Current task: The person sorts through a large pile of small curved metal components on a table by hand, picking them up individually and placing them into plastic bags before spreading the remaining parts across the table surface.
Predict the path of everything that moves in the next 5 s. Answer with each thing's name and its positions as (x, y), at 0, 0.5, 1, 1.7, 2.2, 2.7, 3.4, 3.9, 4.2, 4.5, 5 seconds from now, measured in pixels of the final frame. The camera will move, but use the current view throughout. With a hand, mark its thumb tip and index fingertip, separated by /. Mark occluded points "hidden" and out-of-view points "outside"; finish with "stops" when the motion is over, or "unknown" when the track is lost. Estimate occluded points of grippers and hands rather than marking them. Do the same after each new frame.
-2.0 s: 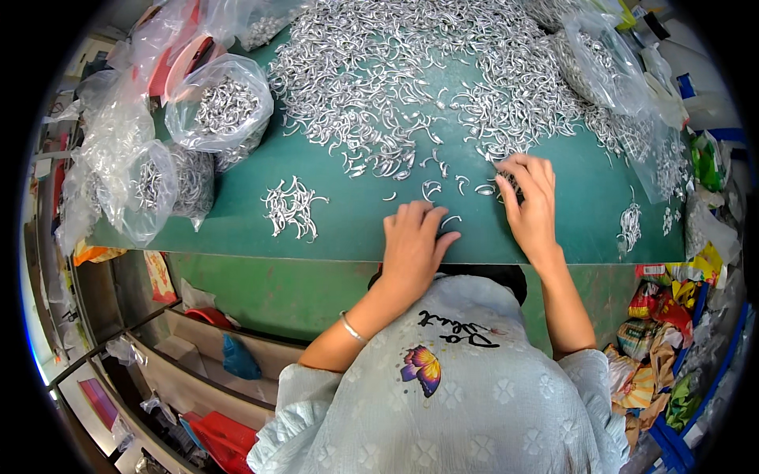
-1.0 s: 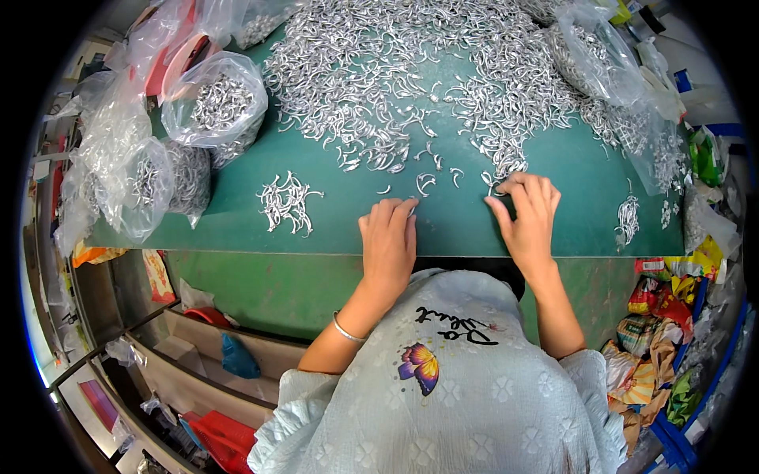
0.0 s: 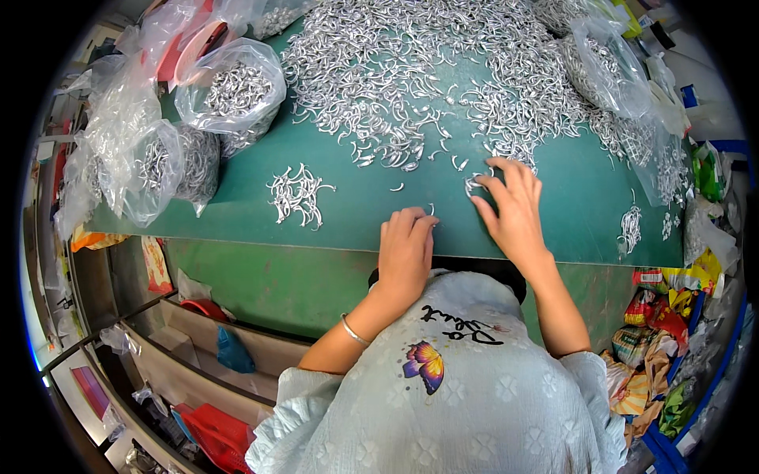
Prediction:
small curved metal part: (432, 210) (377, 207) (338, 190) hidden hidden hidden hidden hidden hidden hidden hidden
small curved metal part: hidden hidden (473, 184) (604, 216) (577, 205) (347, 177) hidden hidden hidden hidden hidden
small curved metal part: hidden hidden hidden hidden hidden hidden hidden hidden (571, 173) (605, 203) hidden
left hand: (429, 229)/(435, 219) (375, 225)/(378, 214) (352, 211)/(347, 198) (327, 207)/(319, 194) (334, 211)/(327, 202) (357, 221)/(355, 206) (379, 220)/(375, 211) (420, 218)/(418, 211) (419, 216)/(420, 208) (434, 211)/(443, 203) (507, 211)/(515, 204)
right hand: (474, 200)/(480, 179) (473, 201)/(483, 194) (474, 192)/(482, 189) (603, 226)/(607, 227) (579, 217)/(581, 217) (352, 191)/(357, 186) (445, 177)/(467, 139) (466, 139)/(470, 136) (573, 178)/(577, 180) (608, 211)/(613, 211) (596, 217)/(600, 214)

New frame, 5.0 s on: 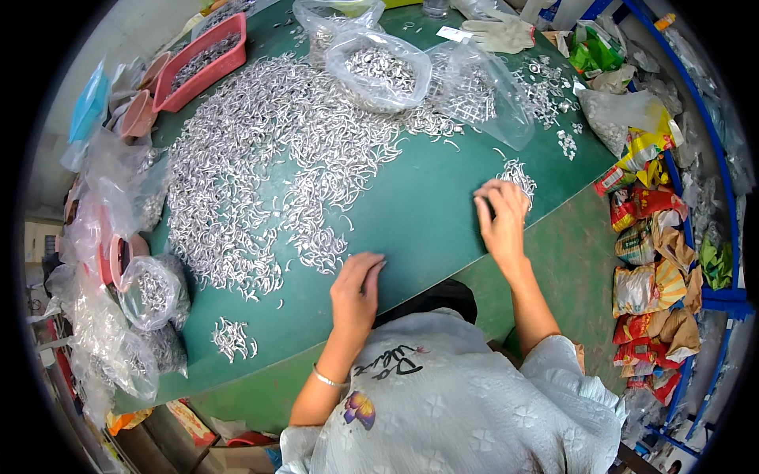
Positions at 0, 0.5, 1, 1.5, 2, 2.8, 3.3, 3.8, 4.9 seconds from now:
small bunch of curved metal parts: hidden (393, 252) (405, 251) (416, 251) hidden hidden hidden hidden hidden
left hand: (375, 266)/(376, 257) (386, 256)/(389, 243) (396, 254)/(400, 245) (405, 251)/(410, 244) (485, 202)/(487, 182) (260, 319)/(250, 313) (314, 283)/(305, 261) (304, 280)/(295, 264) (305, 271)/(299, 256)
right hand: (478, 200)/(480, 196) (494, 160)/(499, 160) (514, 193)/(516, 191) (502, 173)/(506, 169) (527, 185)/(526, 184) (339, 276)/(323, 253) (328, 252)/(323, 242) (351, 237)/(350, 230) (583, 152)/(583, 154)

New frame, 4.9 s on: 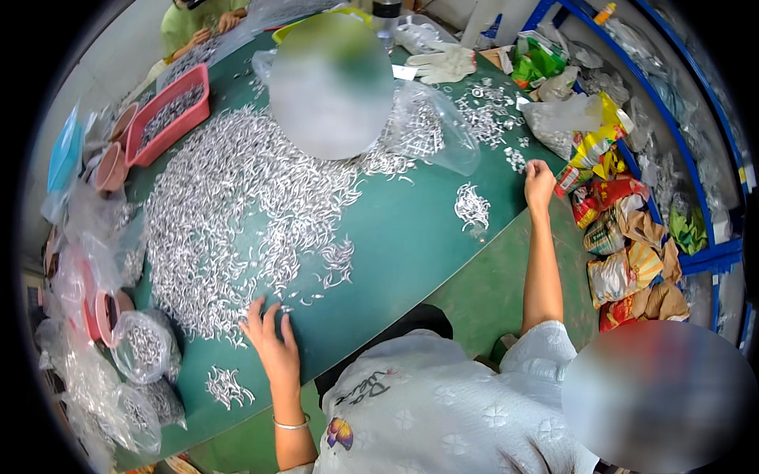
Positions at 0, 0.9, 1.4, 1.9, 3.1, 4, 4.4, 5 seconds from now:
large pile of curved metal parts: (249, 204) (243, 213) (244, 222) (236, 228) (248, 245) stops
left hand: (284, 319)/(276, 306) (279, 254)/(268, 229) (221, 214)/(210, 194) (240, 224)/(229, 200) (305, 328)/(298, 309) (307, 341)/(291, 324) (309, 347)/(292, 328) (312, 358)/(291, 339)
right hand: (529, 163)/(530, 165) (290, 268)/(279, 228) (265, 211)/(258, 181) (240, 206)/(238, 185) (315, 285)/(303, 277) (333, 328)/(322, 323) (330, 325)/(321, 319) (326, 341)/(313, 330)

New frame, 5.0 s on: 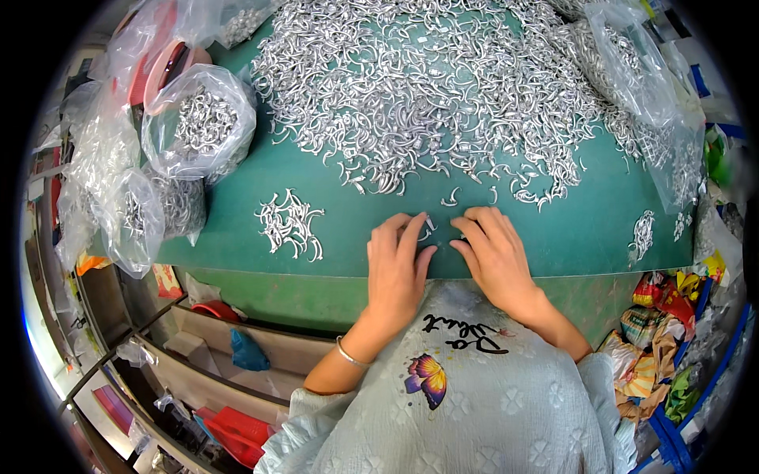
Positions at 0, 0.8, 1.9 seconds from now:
small curved metal part: (429, 223) (417, 224) (367, 219)
left hand: (427, 248)/(426, 215) (428, 255)/(433, 235) (364, 235)/(359, 226)
right hand: (460, 242)/(459, 223) (460, 217)/(460, 196) (405, 234)/(392, 214)

